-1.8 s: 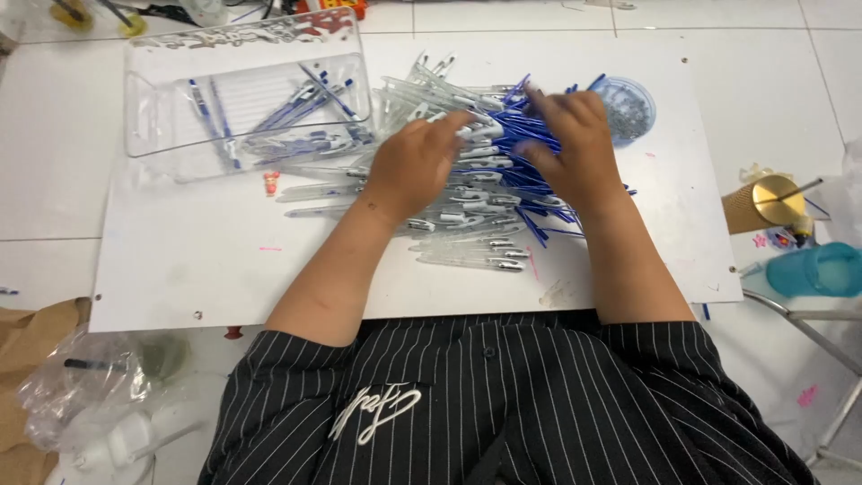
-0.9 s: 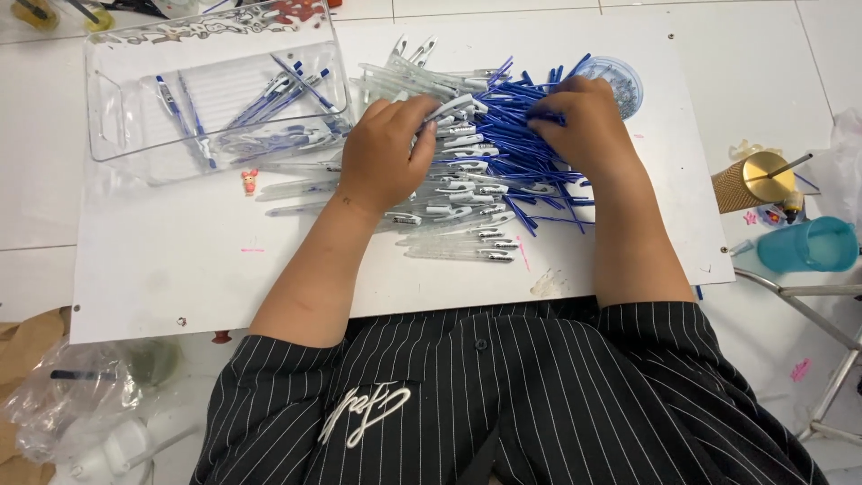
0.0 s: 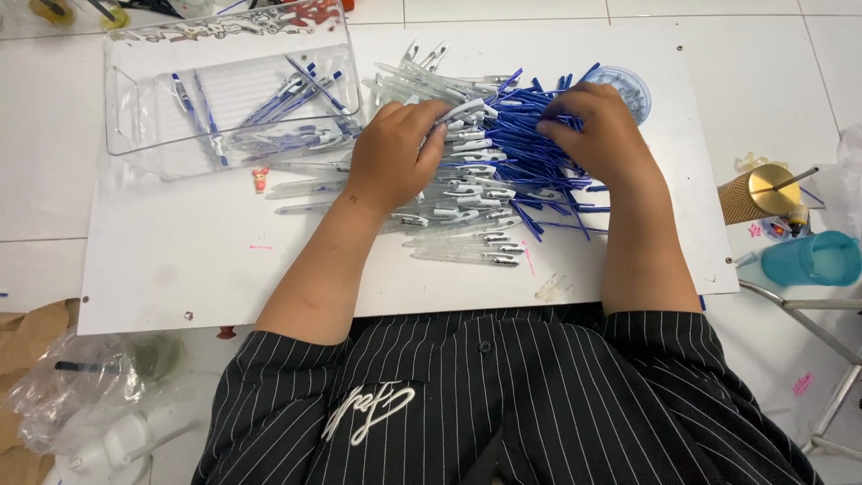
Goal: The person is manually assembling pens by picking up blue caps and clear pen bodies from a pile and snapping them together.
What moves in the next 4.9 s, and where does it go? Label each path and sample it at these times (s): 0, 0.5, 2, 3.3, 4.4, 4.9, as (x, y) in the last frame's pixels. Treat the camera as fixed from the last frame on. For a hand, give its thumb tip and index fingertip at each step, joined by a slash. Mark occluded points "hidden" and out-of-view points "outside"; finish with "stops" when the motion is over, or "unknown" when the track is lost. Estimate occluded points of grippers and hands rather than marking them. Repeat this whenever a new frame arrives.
clear pen body with white clip: (443, 119) (448, 124) (441, 140) (217, 112) stops
clear pen body with white clip: hidden hidden hidden hidden (433, 118) (456, 116)
blue pen cap stem: (539, 116) (520, 114) (509, 122) hidden hidden hidden
left hand: (438, 129)/(447, 109) (444, 134)/(455, 111) (455, 141)/(464, 126) (418, 137)/(417, 134) (437, 127)/(435, 104) (419, 129)/(445, 104)
right hand: (542, 127)/(546, 116) (533, 125)/(536, 111) (517, 123)/(512, 118) (621, 100)/(626, 98) (629, 79)/(627, 80) (520, 113)/(514, 107)

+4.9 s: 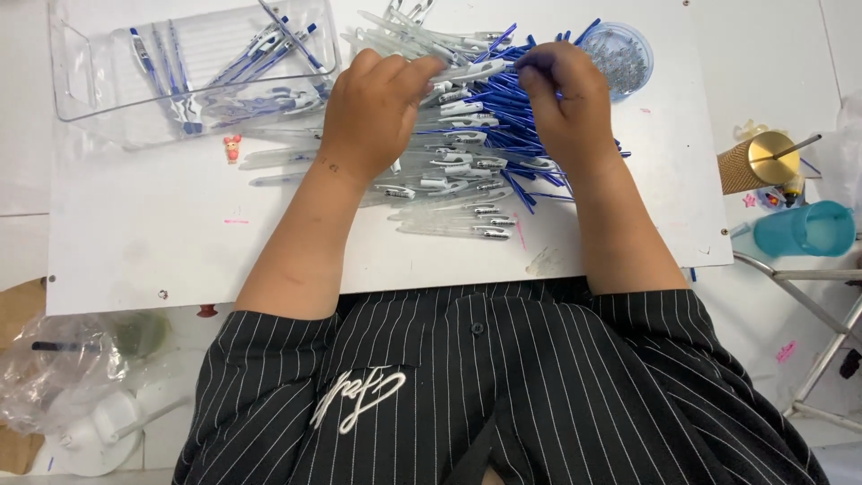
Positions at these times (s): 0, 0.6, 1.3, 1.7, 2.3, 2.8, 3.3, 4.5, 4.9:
clear pen body with white clip: (454, 75) (453, 89) (451, 84) (454, 88) (408, 31) (438, 55) (439, 59) (450, 86) (436, 53)
thin blue ink refill: hidden hidden hidden hidden hidden (498, 119) (548, 27) (527, 60) (488, 21)
left hand: (413, 90)/(442, 62) (420, 96)/(440, 75) (418, 92)/(436, 72) (419, 95)/(439, 76) (393, 62)/(401, 34) (419, 77)/(432, 57) (416, 78)/(433, 60) (429, 93)/(441, 80) (415, 70)/(423, 55)
right hand: (525, 73)/(519, 66) (517, 78)/(512, 72) (521, 76)/(516, 70) (512, 83)/(507, 74) (526, 84)/(525, 78) (504, 128)/(506, 118) (613, 27)/(607, 13) (579, 41)/(569, 34) (525, 101)/(527, 80)

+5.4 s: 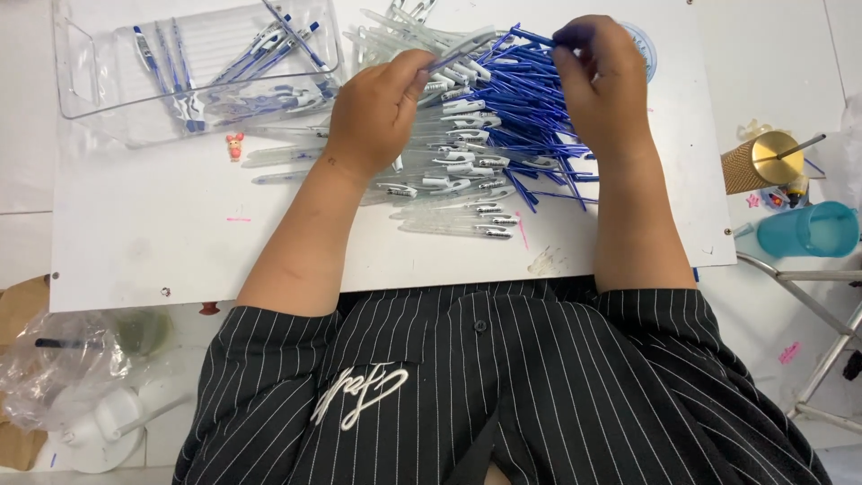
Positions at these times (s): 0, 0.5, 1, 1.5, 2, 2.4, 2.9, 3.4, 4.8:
clear pen body with white clip: (444, 59) (458, 84) (453, 85) (452, 87) (466, 96) (462, 76) hidden hidden hidden
clear pen body with white clip: hidden hidden hidden hidden hidden hidden hidden (411, 88) (443, 86)
thin blue ink refill: (451, 57) (455, 86) (451, 86) (449, 90) (463, 98) (459, 78) hidden hidden hidden
blue pen cap stem: (541, 39) (537, 61) (522, 71) (519, 74) (522, 85) (520, 64) hidden hidden hidden
left hand: (422, 77)/(431, 61) (437, 92)/(445, 79) (432, 94)/(442, 83) (433, 93)/(437, 95) (448, 104)/(449, 103) (437, 82)/(442, 78) (263, 25)/outside (406, 100)/(404, 95) (435, 89)/(441, 76)
right hand: (559, 51)/(557, 37) (549, 64)/(544, 56) (532, 70)/(531, 63) (534, 72)/(534, 67) (525, 77)/(515, 94) (550, 49)/(518, 82) (611, 31)/(603, 26) (622, 58)/(629, 61) (519, 79)/(523, 69)

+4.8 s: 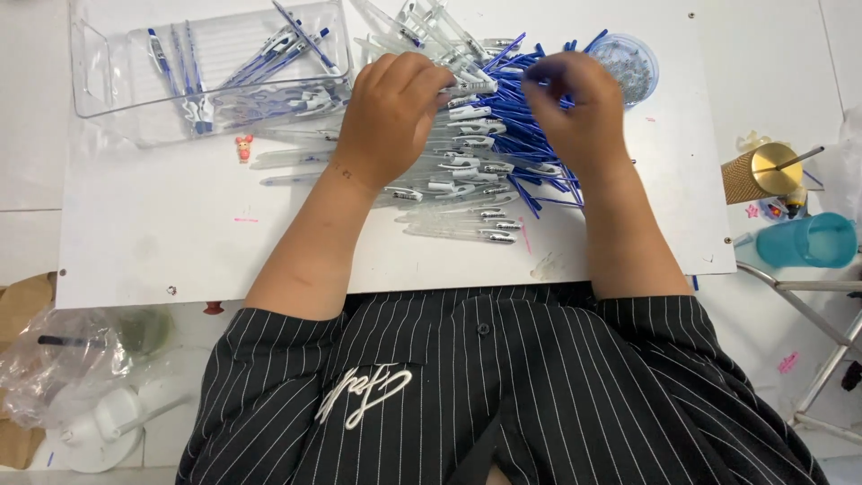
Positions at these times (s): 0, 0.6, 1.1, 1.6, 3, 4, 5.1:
clear pen body with white clip: (451, 92) (456, 98) (444, 71) (450, 88) (451, 85) (452, 87) (454, 93)
thin blue ink refill: hidden hidden (494, 101) (490, 94) (523, 62) hidden hidden
blue pen cap stem: hidden hidden hidden hidden hidden (540, 65) (525, 78)
left hand: (443, 94)/(450, 82) (444, 99)/(453, 90) (434, 83)/(437, 65) (444, 95)/(447, 78) (447, 99)/(451, 73) (445, 100)/(455, 72) (445, 106)/(456, 81)
right hand: (525, 85)/(531, 76) (498, 115)/(499, 75) (508, 108)/(499, 94) (495, 105)/(490, 97) (533, 90)/(534, 80) (548, 79)/(551, 63) (536, 88)/(536, 73)

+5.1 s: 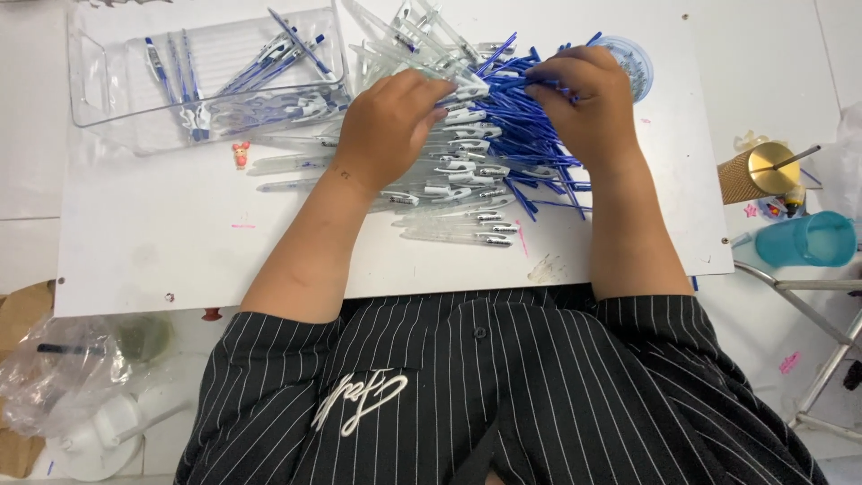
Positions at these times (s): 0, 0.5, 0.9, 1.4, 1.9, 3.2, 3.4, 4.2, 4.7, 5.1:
clear pen body with white clip: (448, 97) (453, 107) (452, 115) (389, 52) (230, 54) stops
clear pen body with white clip: hidden hidden hidden hidden hidden (427, 105) (431, 106) (446, 104) (457, 108) (446, 82)
blue pen cap stem: (516, 82) (497, 101) (493, 109) (355, 68) (202, 23) stops
left hand: (442, 110)/(452, 86) (444, 119)/(457, 99) (450, 125)/(459, 107) (383, 74)/(395, 55) (386, 69)/(376, 38) (439, 129)/(428, 126) (440, 128)/(431, 124) (450, 108)/(450, 93) (463, 115)/(461, 99) (444, 95)/(451, 65)
right hand: (532, 90)/(531, 76) (498, 110)/(498, 101) (504, 102)/(510, 125) (536, 76)/(511, 80) (640, 62)/(648, 60) (655, 37)/(647, 66) (676, 19)/(655, 60) (504, 91)/(509, 89) (501, 95)/(504, 97) (518, 78)/(519, 77)

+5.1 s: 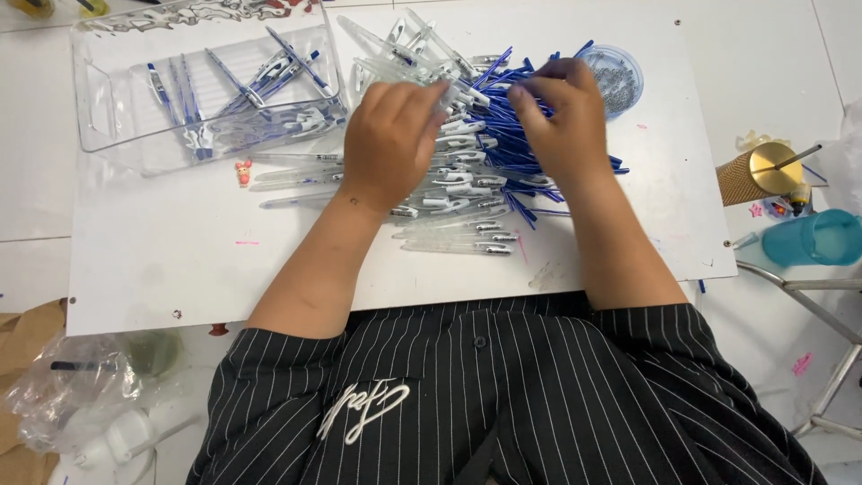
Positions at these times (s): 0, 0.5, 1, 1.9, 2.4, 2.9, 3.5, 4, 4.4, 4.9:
clear pen body with white clip: (442, 98) (441, 109) (439, 116) (439, 115) (411, 82) (435, 103) (436, 109) (438, 113) stops
thin blue ink refill: hidden hidden (522, 129) (498, 102) (441, 65) hidden hidden hidden hidden hidden
blue pen cap stem: hidden hidden hidden hidden hidden hidden (538, 111) (532, 116) (495, 109) (487, 111)
left hand: (441, 110)/(446, 82) (435, 114)/(450, 100) (428, 120)/(451, 106) (419, 121)/(449, 102) (400, 99)/(419, 66) (421, 120)/(441, 89) (423, 119)/(442, 95) (423, 124)/(443, 101) (423, 123)/(449, 92) (423, 126)/(453, 96)
right hand: (513, 91)/(515, 90) (524, 127)/(524, 118) (528, 134)/(529, 120) (524, 104)/(518, 99) (586, 66)/(589, 62) (531, 114)/(531, 103) (536, 118)/(537, 106) (533, 122)/(537, 112) (513, 116)/(507, 103) (507, 114)/(499, 107)

